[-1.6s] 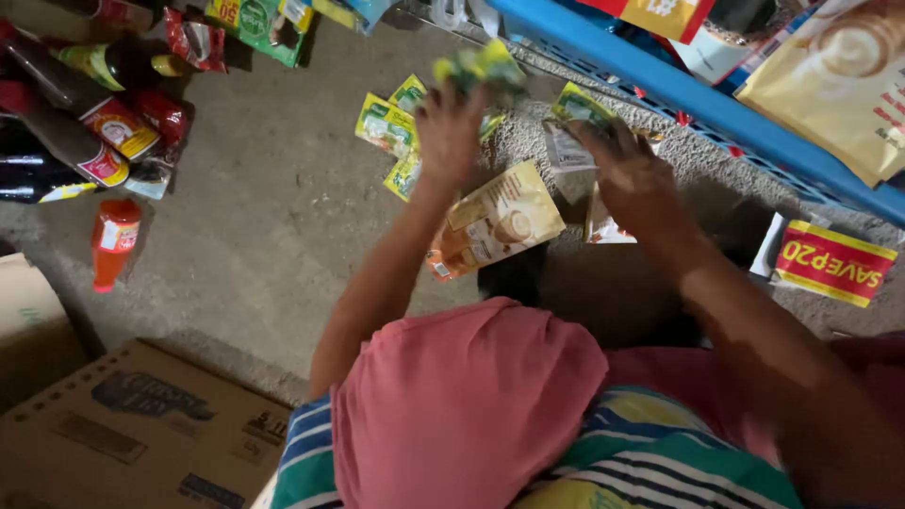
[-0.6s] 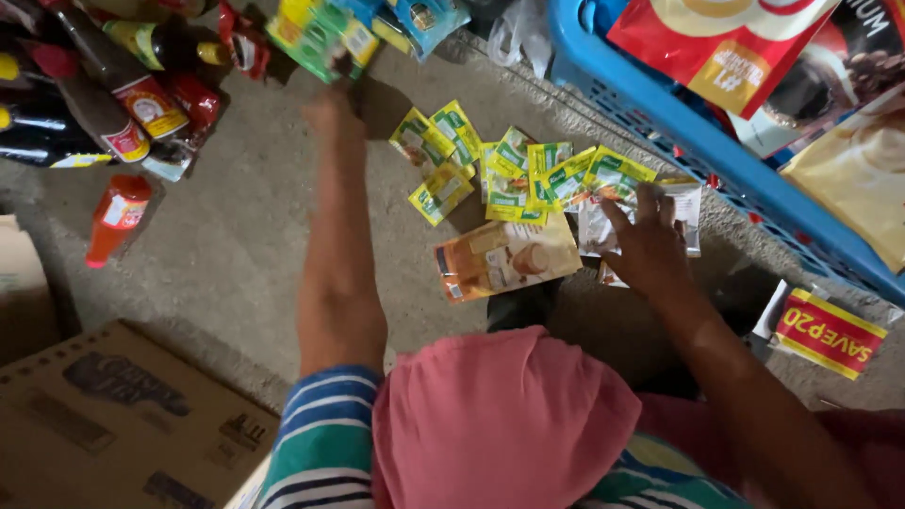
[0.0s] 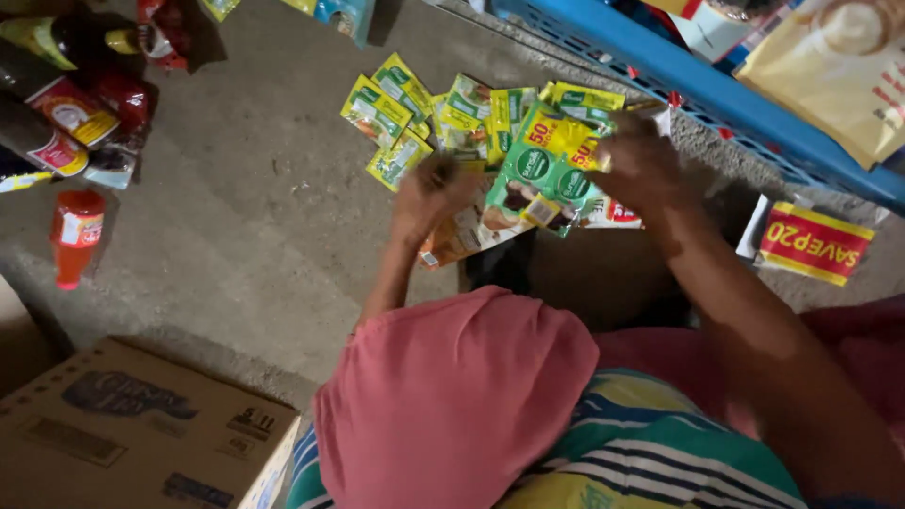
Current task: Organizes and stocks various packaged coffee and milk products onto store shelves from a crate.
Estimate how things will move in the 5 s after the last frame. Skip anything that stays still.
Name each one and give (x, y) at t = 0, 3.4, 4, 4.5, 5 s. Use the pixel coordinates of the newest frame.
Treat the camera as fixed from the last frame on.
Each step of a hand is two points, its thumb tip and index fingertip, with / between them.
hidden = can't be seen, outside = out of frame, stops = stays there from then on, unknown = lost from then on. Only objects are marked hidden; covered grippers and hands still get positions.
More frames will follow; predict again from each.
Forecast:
Great Taste White coffee twin pack: (643, 124) (643, 124) (643, 124) (874, 185) (655, 131)
Great Taste White coffee twin pack: (617, 211) (617, 211) (617, 211) (617, 211) (712, 200)
left hand: (467, 179)/(461, 171) (805, 155)/(762, 120) (634, 127)/(717, 90) (664, 176)/(731, 94) (597, 120)/(616, 87)
right hand: (589, 180)/(603, 157) outside (724, 178)/(814, 110) (784, 190)/(763, 152) (701, 176)/(706, 143)

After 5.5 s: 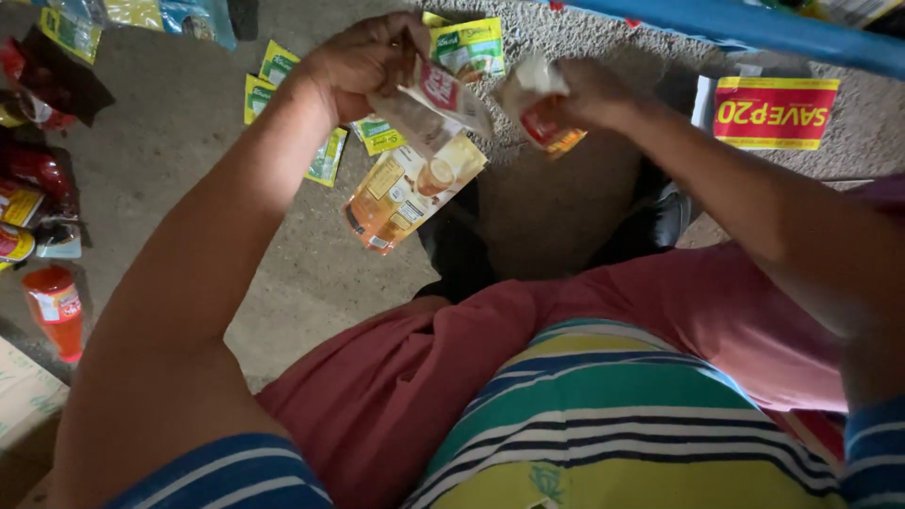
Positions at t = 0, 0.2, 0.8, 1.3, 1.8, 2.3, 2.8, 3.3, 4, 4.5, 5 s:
Great Taste White coffee twin pack: (436, 102) (432, 102) (516, 151) hidden hidden hidden outside stops
Great Taste White coffee twin pack: (540, 106) (515, 93) (508, 123) outside outside outside outside stops
left hand: (421, 67)/(423, 52) (424, 40)/(441, 48) (451, 127)/(483, 93) unknown
right hand: (545, 125)/(534, 95) (532, 106)/(540, 64) (544, 107)/(524, 60) unknown

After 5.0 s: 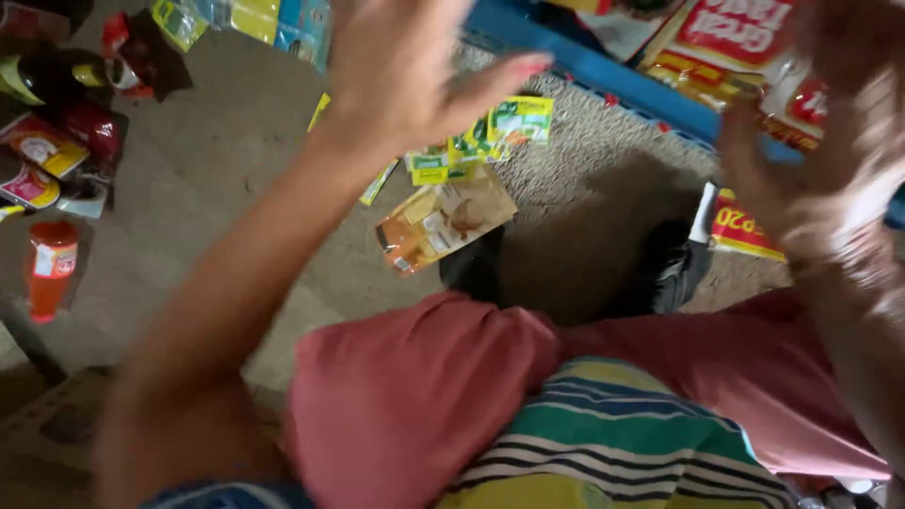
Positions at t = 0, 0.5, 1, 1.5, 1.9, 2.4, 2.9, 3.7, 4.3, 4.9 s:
Coffee-mate creamer pouch: (445, 218) (445, 218) (445, 218) (445, 218) (445, 218) (421, 242) (402, 256) outside outside outside
bunch of yellow-green Knorr sachets: (450, 153) (450, 153) (393, 154) (333, 159) (394, 114) stops
yellow-green Knorr sachet: (520, 122) (520, 122) (428, 168) (441, 184) (403, 163) (462, 148) stops
right hand: (741, 120)/(777, 62) (400, 156)/(383, 92) (416, 178)/(428, 155) (428, 201)/(437, 163) (400, 164)/(413, 131) (412, 230)/(396, 210) (384, 230)/(399, 199) unknown

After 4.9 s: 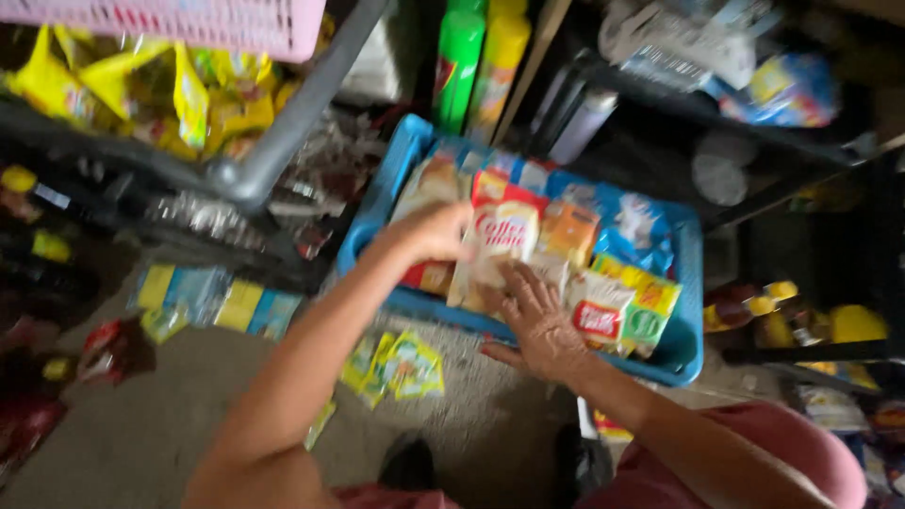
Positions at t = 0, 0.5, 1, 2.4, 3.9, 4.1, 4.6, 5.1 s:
left hand: (471, 252)/(472, 227) (381, 215)/(364, 214) (388, 187)/(361, 190) (398, 197)/(367, 186) (404, 181)/(369, 172) (405, 180)/(370, 170) (402, 172)/(366, 157) (464, 170)/(417, 143)
right hand: (490, 333)/(488, 278) (486, 361)/(466, 313) (508, 338)/(471, 302) (508, 340)/(480, 300) (503, 332)/(483, 296) (502, 334)/(481, 297) (511, 326)/(486, 289) (524, 334)/(511, 283)

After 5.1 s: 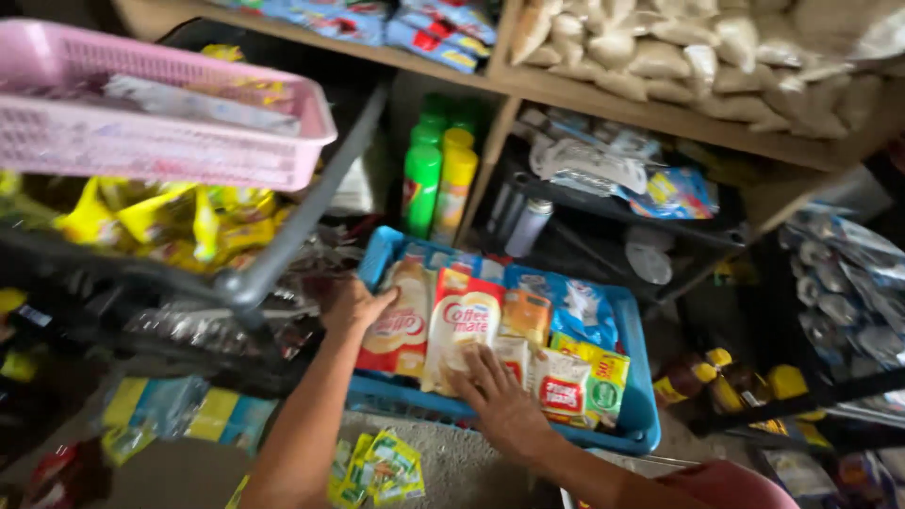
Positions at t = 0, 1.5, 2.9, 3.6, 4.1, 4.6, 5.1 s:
left hand: (396, 294)/(355, 285) (407, 377)/(359, 342) (402, 342)/(370, 326) (376, 374)/(331, 352) (449, 484)/(417, 475) outside outside
right hand: (480, 412)/(455, 369) (468, 353)/(461, 316) (449, 346)/(452, 304) (482, 461)/(484, 395) outside/(512, 459) outside outside

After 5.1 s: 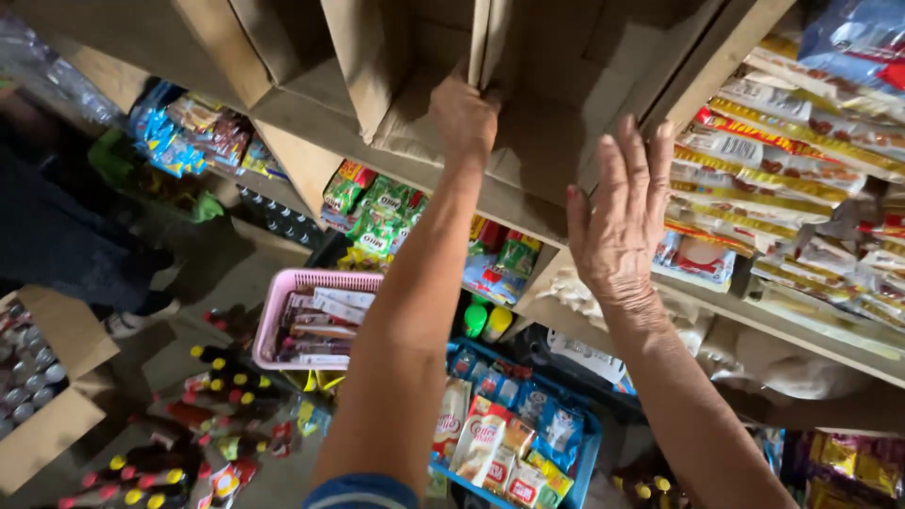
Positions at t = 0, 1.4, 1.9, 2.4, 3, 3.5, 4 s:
pair of empty cardboard boxes: (474, 71) (231, 475) (243, 371) (250, 334) (277, 396) outside outside
empty open cardboard box: (283, 42) hidden (444, 155) (456, 271) (429, 402) outside outside
left hand: (496, 89)/(480, 61) outside (257, 390)/(259, 397) (275, 348)/(254, 339) (273, 424)/(267, 397) outside outside

